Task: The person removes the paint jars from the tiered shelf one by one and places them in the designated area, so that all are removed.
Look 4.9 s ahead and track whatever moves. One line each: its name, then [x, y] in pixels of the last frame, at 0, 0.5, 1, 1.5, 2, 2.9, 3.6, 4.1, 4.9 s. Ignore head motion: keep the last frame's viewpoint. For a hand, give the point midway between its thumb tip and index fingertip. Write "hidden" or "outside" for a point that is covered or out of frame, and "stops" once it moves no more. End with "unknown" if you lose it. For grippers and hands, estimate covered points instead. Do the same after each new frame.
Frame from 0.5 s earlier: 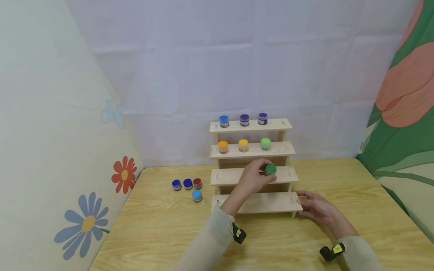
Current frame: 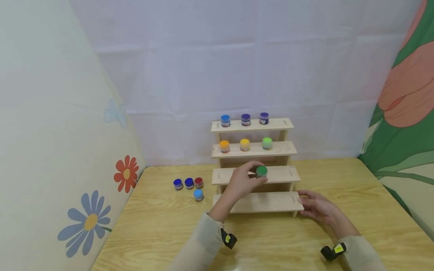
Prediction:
dark green paint jar: [262, 173] [246, 176] [238, 176] [225, 177] [210, 178] [190, 185] [186, 190] [186, 193] [187, 196]
left hand: [251, 171] [236, 175] [228, 175] [216, 176] [200, 176] [181, 183] [177, 188] [176, 190] [177, 193]

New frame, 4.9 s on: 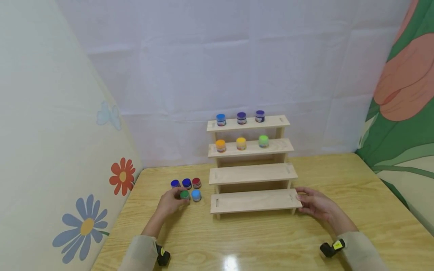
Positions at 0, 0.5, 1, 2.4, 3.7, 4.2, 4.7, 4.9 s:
orange paint jar: [220, 145] [220, 145] [220, 145] [220, 146] [203, 154] [190, 166] [178, 176] [176, 179]
left hand: [174, 194] [174, 193] [183, 170] [208, 143] [193, 153] [180, 165] [169, 173] [166, 176]

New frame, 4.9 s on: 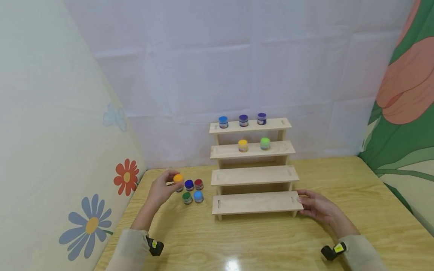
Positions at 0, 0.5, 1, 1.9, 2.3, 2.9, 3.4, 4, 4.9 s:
orange paint jar: [178, 180] [174, 187] [172, 192] [175, 196] stops
left hand: [169, 177] [164, 184] [162, 190] [165, 194] [166, 194] [165, 193] [169, 178] [189, 164] [216, 149]

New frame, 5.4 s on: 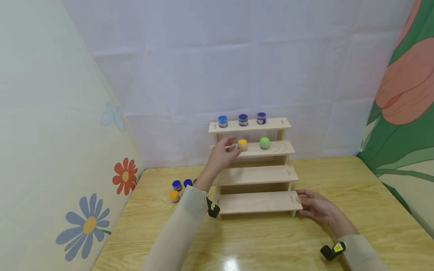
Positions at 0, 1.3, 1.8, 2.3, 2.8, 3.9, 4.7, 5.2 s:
yellow paint jar: [243, 145] [240, 144] [234, 146] [224, 152] [213, 160] [195, 178] [192, 190] [193, 201]
left hand: [225, 143] [229, 143] [223, 145] [214, 150] [203, 158] [185, 175] [182, 188] [183, 197]

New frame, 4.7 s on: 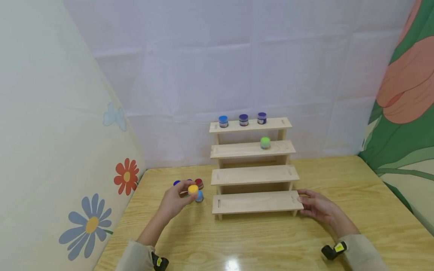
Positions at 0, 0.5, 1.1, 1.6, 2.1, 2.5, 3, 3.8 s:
yellow paint jar: [193, 190] [194, 201] [196, 206] [197, 208] [198, 209] [198, 209] [198, 209] hidden
left hand: [183, 188] [184, 197] [186, 204] [188, 207] [188, 204] [193, 181] [214, 162] [240, 143]

